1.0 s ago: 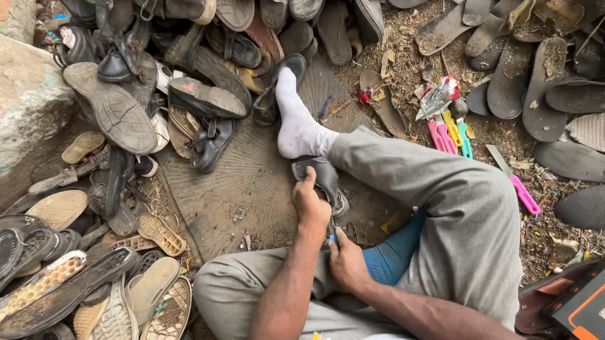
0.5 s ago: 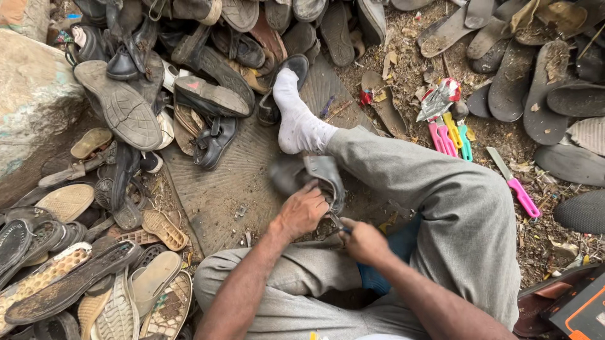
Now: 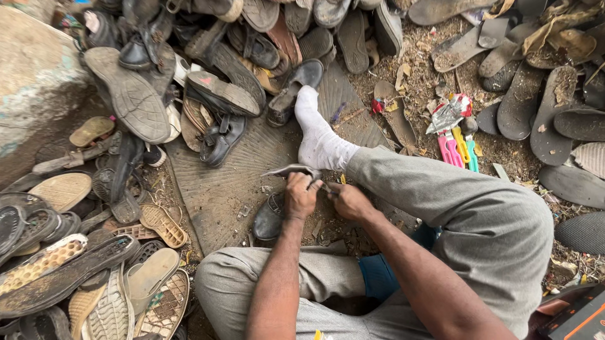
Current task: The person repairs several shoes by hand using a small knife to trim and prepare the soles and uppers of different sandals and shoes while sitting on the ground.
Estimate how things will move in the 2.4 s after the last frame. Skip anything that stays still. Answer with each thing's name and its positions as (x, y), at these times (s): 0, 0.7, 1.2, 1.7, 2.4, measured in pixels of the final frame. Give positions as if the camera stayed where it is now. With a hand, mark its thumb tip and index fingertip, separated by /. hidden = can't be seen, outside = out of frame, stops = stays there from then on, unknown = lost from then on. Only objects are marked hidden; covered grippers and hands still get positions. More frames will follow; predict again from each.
black leather shoe: (279, 203) (293, 200) stops
small blue-handled knife: (329, 190) (320, 192) (321, 184) (332, 208) (328, 212)
left hand: (321, 179)/(316, 181) (311, 175)/(305, 179) (308, 185)/(302, 186) (305, 187)/(300, 188) (306, 200)/(296, 195)
right hand: (332, 196)/(330, 188) (327, 196)/(322, 185) (322, 188)/(324, 188) (330, 217)/(336, 219) (329, 217)/(334, 219)

